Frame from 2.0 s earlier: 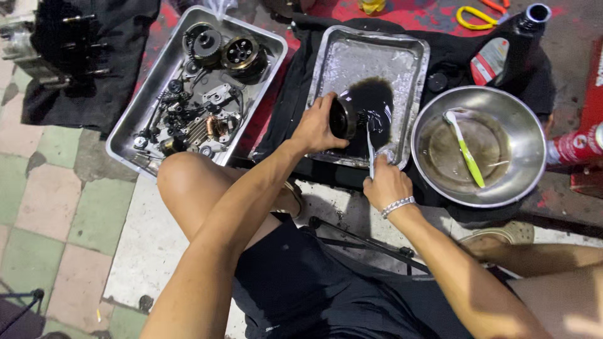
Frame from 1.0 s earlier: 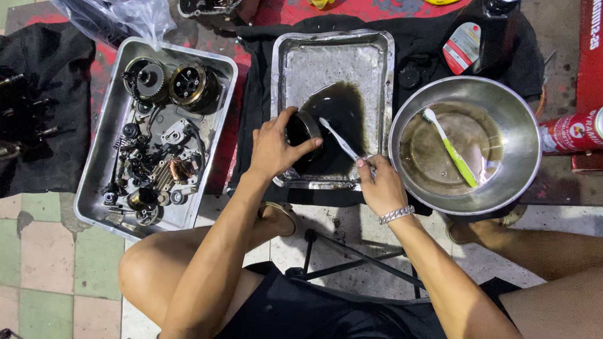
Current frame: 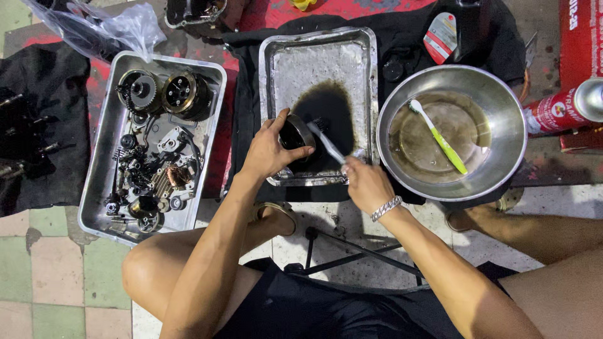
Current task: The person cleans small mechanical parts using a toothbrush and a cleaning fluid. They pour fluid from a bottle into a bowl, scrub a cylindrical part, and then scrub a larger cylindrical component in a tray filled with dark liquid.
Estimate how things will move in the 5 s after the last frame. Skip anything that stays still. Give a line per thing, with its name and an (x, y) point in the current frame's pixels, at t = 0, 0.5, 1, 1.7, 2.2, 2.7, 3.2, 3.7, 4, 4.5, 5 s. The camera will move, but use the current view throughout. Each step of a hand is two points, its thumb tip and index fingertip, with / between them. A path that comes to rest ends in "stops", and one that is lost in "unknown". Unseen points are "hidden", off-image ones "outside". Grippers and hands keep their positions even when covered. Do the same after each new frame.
metal clutch drum with geared shaft: (300, 137) (301, 135) (302, 134) (301, 137) (309, 144) (306, 144) (306, 142) (308, 142) (305, 140) (315, 144) (313, 144)
gray toothbrush with dark bristles: (333, 149) (339, 145) (333, 141) (335, 147) (345, 152) (344, 164) (338, 158) (351, 156) (377, 133) (385, 111) (385, 101)
left hand: (312, 153)/(284, 108) (313, 155)/(287, 109) (314, 156)/(288, 108) (314, 158)/(289, 110) (306, 173)/(309, 116) (305, 174)/(311, 115) (306, 174)/(311, 114) (307, 174)/(308, 113) (313, 167)/(298, 116) (312, 170)/(302, 114) (316, 177)/(294, 110)
right hand: (348, 166)/(348, 159) (348, 165)/(349, 158) (334, 169)/(339, 152) (341, 168)/(344, 153) (355, 179)/(354, 161) (352, 188)/(353, 170) (346, 188)/(349, 170) (356, 181)/(358, 169) (372, 161)/(373, 160) (362, 144)/(361, 129) (362, 146)/(359, 124)

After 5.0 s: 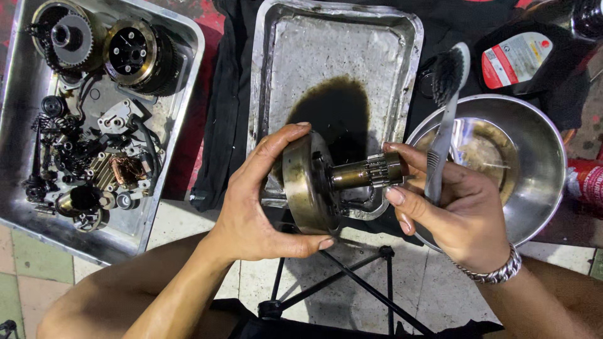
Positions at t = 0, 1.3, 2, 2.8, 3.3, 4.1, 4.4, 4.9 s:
gray toothbrush with dark bristles: (444, 132) (428, 132) (421, 160) (383, 153) (377, 142) (384, 139) stops
left hand: (324, 241)/(302, 129) (328, 235)/(308, 151) (324, 238)/(311, 160) (322, 234)/(306, 142) stops
right hand: (395, 195)/(392, 152) (393, 191)/(389, 150) (393, 196)/(388, 159) (381, 186)/(378, 158) (372, 182)/(371, 157) (375, 184)/(374, 160) (377, 189)/(376, 155) (377, 187)/(380, 156)

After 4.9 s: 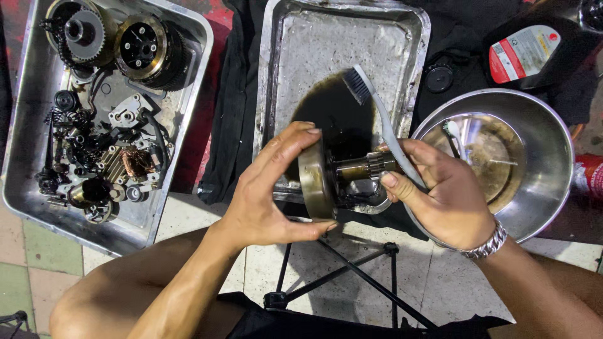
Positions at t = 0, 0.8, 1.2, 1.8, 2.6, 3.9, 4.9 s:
metal clutch drum with geared shaft: (326, 176) (335, 175) (334, 179) (334, 175) (334, 175) (307, 132) (309, 130)
gray toothbrush with dark bristles: (388, 134) (395, 114) (382, 126) (384, 122) (389, 121) (340, 154) (330, 150)
left hand: (329, 224)/(314, 133) (307, 196)/(332, 143) (307, 203)/(335, 145) (311, 193)/(332, 143) (310, 195)/(330, 145) (321, 166)/(292, 93) (322, 169)/(300, 92)
right hand: (383, 182)/(386, 151) (385, 179)/(385, 145) (382, 185)/(382, 155) (383, 175)/(383, 151) (381, 175)/(382, 153) (361, 185)/(349, 155) (339, 193)/(335, 163)

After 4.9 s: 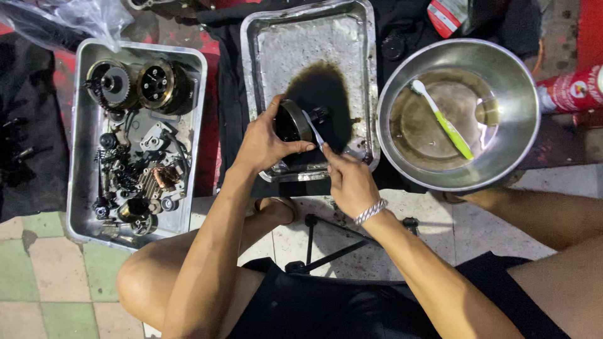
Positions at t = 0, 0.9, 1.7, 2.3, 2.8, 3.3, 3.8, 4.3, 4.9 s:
gray toothbrush with dark bristles: (318, 137) (334, 130) (328, 133) (337, 131) (341, 134) (331, 129) (326, 139) (334, 128) (334, 131)
right hand: (334, 172)/(325, 148) (339, 165)/(336, 140) (326, 167)/(330, 143) (347, 165)/(341, 139) (353, 164)/(345, 139) (344, 167)/(338, 141) (331, 169)/(332, 143) (334, 170)/(336, 144) (335, 164)/(335, 141)

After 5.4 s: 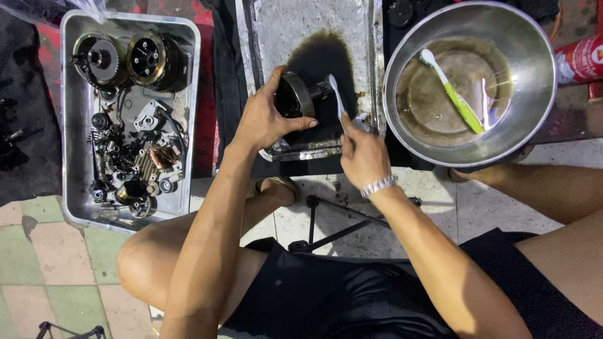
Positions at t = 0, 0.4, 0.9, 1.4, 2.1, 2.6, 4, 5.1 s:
metal clutch drum with geared shaft: (297, 97) (298, 95) (296, 86) (291, 71) (290, 66) (292, 67) (290, 62) (294, 66)
gray toothbrush with dark bristles: (340, 105) (330, 120) (341, 107) (322, 87) (314, 91) (312, 100) (323, 82) (330, 80)
left hand: (314, 128)/(279, 64) (316, 126)/(282, 61) (308, 94)/(272, 70) (301, 97)/(291, 93) (301, 91)/(292, 91) (301, 90)/(289, 95) (301, 88)/(294, 85) (308, 80)/(295, 86)
right hand: (345, 142)/(343, 117) (339, 153)/(334, 131) (345, 139)/(345, 110) (327, 129)/(326, 103) (318, 127)/(318, 101) (314, 132)/(313, 107) (323, 127)/(327, 97) (321, 126)/(328, 98)

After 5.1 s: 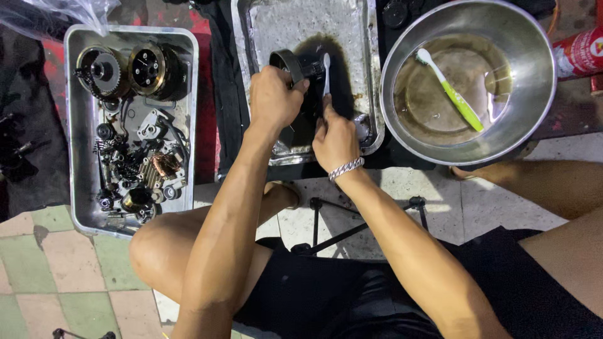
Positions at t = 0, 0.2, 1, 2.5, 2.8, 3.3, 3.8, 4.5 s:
metal clutch drum with geared shaft: (290, 69) (290, 69) (291, 70) (289, 72) (288, 74) (295, 86) stops
left hand: (305, 82)/(293, 88) (306, 80)/(293, 87) (306, 79)/(294, 87) (305, 83)/(293, 88) (306, 91)/(297, 93) (317, 110)/(306, 113) (319, 109)/(307, 115) (319, 109)/(308, 108)
right hand: (320, 127)/(325, 100) (319, 133)/(323, 105) (322, 134)/(326, 104) (339, 125)/(335, 100) (341, 125)/(336, 99) (342, 128)/(335, 104) (338, 128)/(337, 100) (339, 119)/(338, 94)

